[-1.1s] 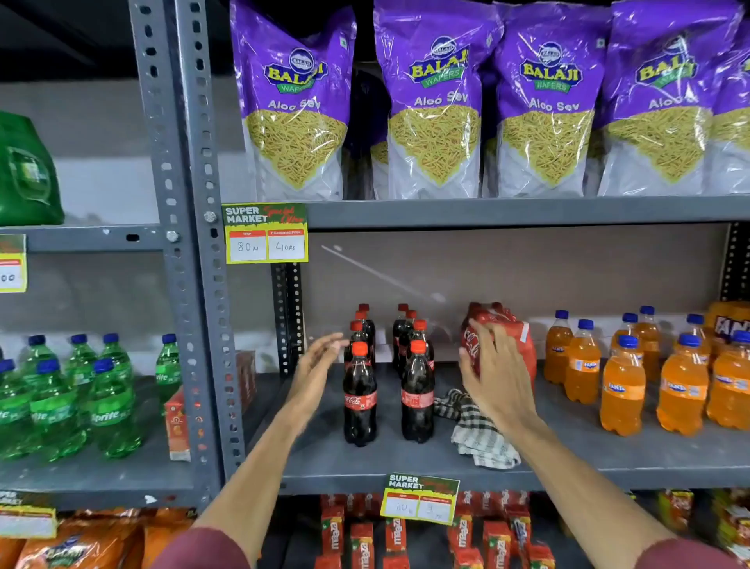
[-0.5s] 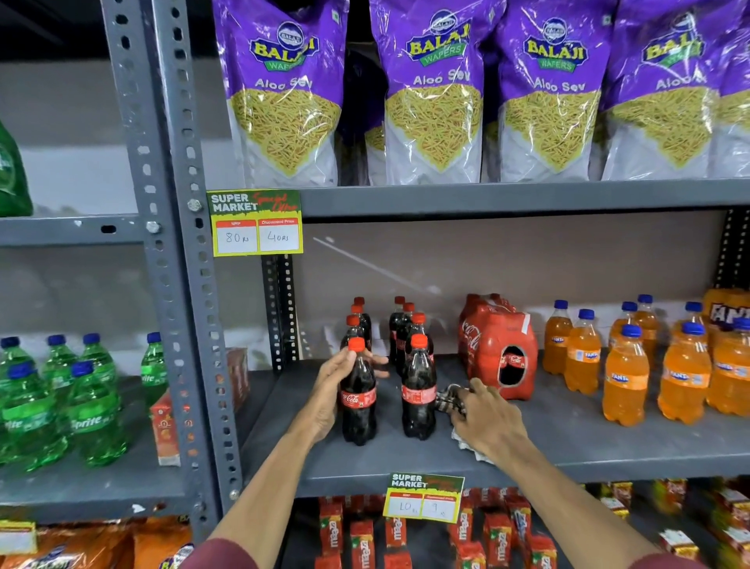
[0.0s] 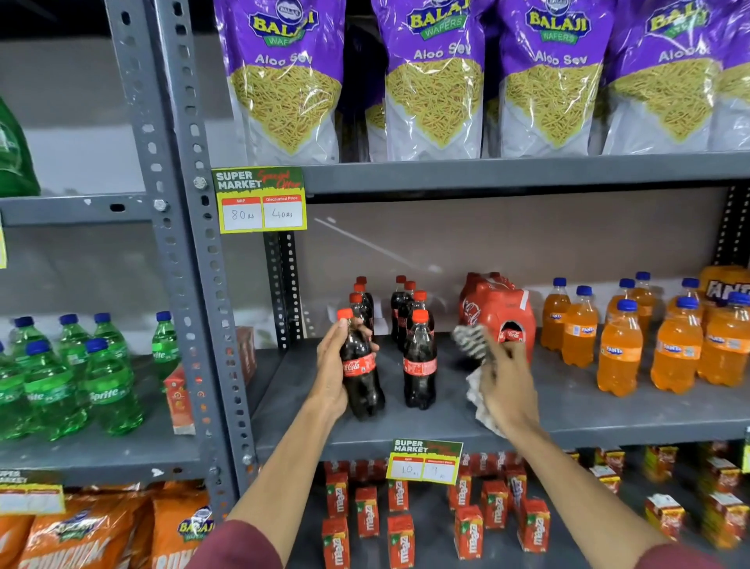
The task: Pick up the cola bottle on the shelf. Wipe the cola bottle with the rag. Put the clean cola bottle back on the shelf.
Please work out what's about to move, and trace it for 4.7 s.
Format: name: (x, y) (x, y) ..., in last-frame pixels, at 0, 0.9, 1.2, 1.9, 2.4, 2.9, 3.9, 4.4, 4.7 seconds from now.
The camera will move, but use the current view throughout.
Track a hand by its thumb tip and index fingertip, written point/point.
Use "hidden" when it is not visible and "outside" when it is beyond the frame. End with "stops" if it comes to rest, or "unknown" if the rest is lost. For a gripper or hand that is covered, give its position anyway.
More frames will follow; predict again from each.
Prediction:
small cola bottle: (359, 365) (376, 359) (357, 305) (365, 311) (361, 319) (352, 314) (353, 354) (369, 331) (369, 331)
checkered rag: (478, 370) (380, 293) (367, 349) (380, 282) (371, 287) (360, 287) (479, 315) (494, 312) (509, 312)
left hand: (355, 321)/(367, 327) (376, 289)/(399, 283) (345, 253)/(367, 267) (363, 261)/(383, 264) (359, 278)/(380, 277) (361, 279)/(377, 280) (353, 324)/(368, 326) (352, 317)/(351, 295) (413, 316)/(416, 299)
right hand: (493, 359)/(491, 324) (382, 314)/(371, 272) (381, 370)/(369, 342) (379, 291)/(370, 264) (369, 305)/(356, 281) (361, 298)/(349, 277) (480, 321)/(475, 297) (497, 314)/(492, 293) (510, 314)/(506, 292)

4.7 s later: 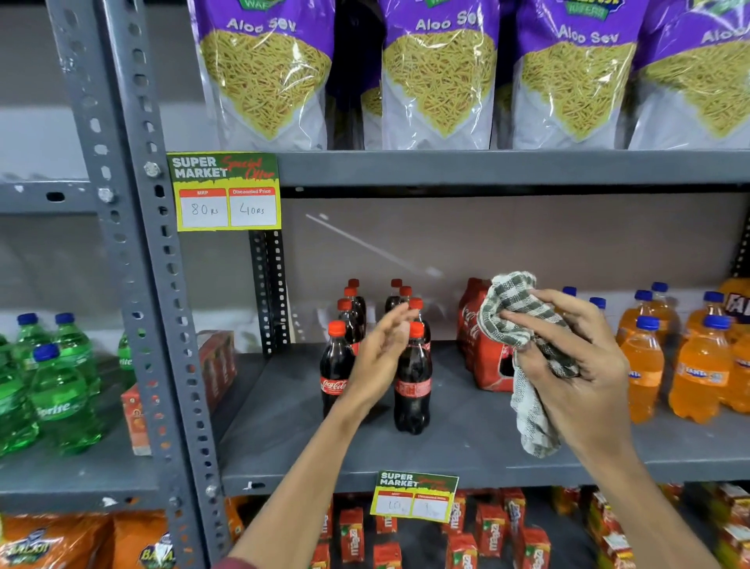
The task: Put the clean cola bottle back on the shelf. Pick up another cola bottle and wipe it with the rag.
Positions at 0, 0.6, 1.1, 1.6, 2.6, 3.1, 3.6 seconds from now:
small cola bottle: (412, 382) (415, 381) (407, 358) (386, 348) (379, 365) (364, 331) (380, 327)
checkered rag: (524, 343) (545, 355) (469, 329) (427, 366) (411, 340) (414, 392) (413, 406)
left hand: (407, 328)/(411, 309) (411, 316)/(432, 335) (387, 269)/(427, 292) (385, 266)/(423, 292) (373, 261)/(411, 288) (340, 253)/(376, 272) (367, 259)/(394, 274)
right hand: (522, 339)/(518, 312) (547, 357)/(543, 324) (456, 329)/(450, 284) (424, 382)/(407, 338) (409, 353)/(392, 309) (422, 401)/(406, 384) (427, 425)/(406, 413)

